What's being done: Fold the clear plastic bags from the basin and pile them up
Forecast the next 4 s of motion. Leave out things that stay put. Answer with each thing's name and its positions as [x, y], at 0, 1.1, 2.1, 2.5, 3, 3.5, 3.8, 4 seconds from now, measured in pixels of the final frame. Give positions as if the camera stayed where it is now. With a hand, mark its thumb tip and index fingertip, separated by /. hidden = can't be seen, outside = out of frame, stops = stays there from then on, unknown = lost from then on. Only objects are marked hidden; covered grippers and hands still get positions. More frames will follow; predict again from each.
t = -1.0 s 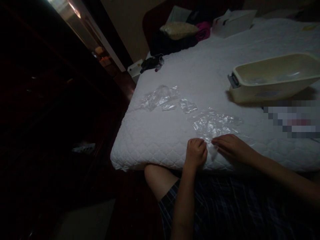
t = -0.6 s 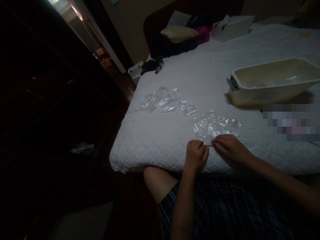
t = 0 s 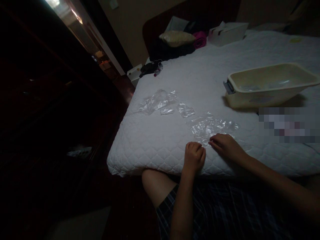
clear plastic bag: [211, 129] [213, 133] [214, 131] [214, 131] [215, 132] [214, 135] stops
left hand: [206, 150]/[205, 150] [210, 152]/[209, 146] [211, 153]/[214, 149] [211, 153]/[213, 149] [212, 153]/[213, 149] [213, 153]/[216, 149] [219, 157]/[221, 150] [218, 156]/[221, 150]
right hand: [210, 142]/[210, 142] [228, 148]/[220, 146] [220, 145]/[219, 145] [218, 144]/[216, 144] [218, 145]/[214, 144] [239, 147]/[232, 144] [239, 149]/[228, 146] [235, 149]/[225, 146]

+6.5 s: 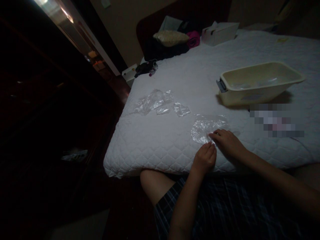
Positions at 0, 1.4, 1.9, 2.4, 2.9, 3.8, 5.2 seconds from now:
left hand: [214, 153]/[218, 151] [226, 149]/[223, 141] [226, 150]/[224, 142] [225, 150]/[224, 143] [226, 151]/[225, 143] [219, 148]/[219, 142] [193, 126]/[193, 125]

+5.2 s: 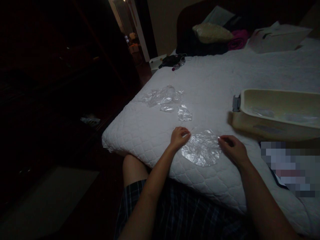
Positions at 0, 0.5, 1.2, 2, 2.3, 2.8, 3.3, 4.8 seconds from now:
clear plastic bag: [202, 147] [201, 147] [202, 149] [201, 149] [201, 149] [200, 149] [195, 149] [200, 151]
right hand: [218, 140]/[220, 139] [218, 141]/[220, 138] [218, 142]/[220, 138] [222, 144]/[221, 143] [222, 144]/[220, 143] [221, 143]/[217, 144] [198, 147]/[199, 133] [218, 147]/[216, 143]

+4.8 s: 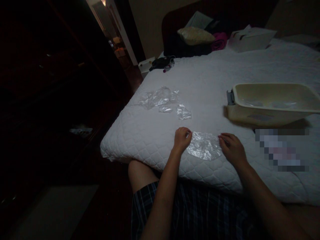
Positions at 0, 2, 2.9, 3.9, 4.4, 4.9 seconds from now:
left hand: [191, 133]/[191, 133] [190, 139]/[188, 138] [188, 141]/[188, 140] [186, 140]/[188, 139] [185, 140]/[188, 138] [188, 136]/[187, 138]

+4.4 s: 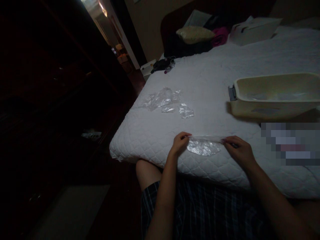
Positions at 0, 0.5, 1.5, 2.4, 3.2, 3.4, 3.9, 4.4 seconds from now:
clear plastic bag: [205, 145] [204, 144] [204, 146] [201, 146] [197, 146] [198, 146] [204, 143] [203, 145]
left hand: [188, 138]/[191, 136] [191, 134]/[190, 136] [191, 139]/[191, 135] [187, 139]/[190, 137] [191, 151]/[193, 144] [190, 151]/[192, 144] [191, 153]/[193, 142] [193, 153]/[192, 143]
right hand: [224, 143]/[223, 142] [220, 138]/[220, 136] [217, 138]/[219, 137] [210, 144]/[208, 132] [203, 156]/[200, 143] [204, 151]/[202, 141] [188, 154]/[188, 140] [211, 153]/[210, 138]

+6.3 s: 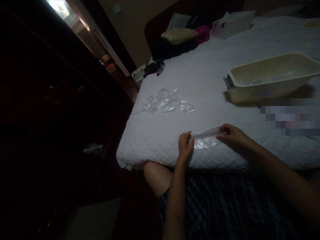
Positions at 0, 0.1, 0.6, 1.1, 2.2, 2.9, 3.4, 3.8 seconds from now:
left hand: [193, 139]/[192, 132] [193, 139]/[192, 132] [197, 141]/[194, 134] [196, 142]/[196, 138] [197, 144]/[199, 144] [202, 155]/[203, 145] [205, 158]/[201, 144] [203, 155]/[200, 143]

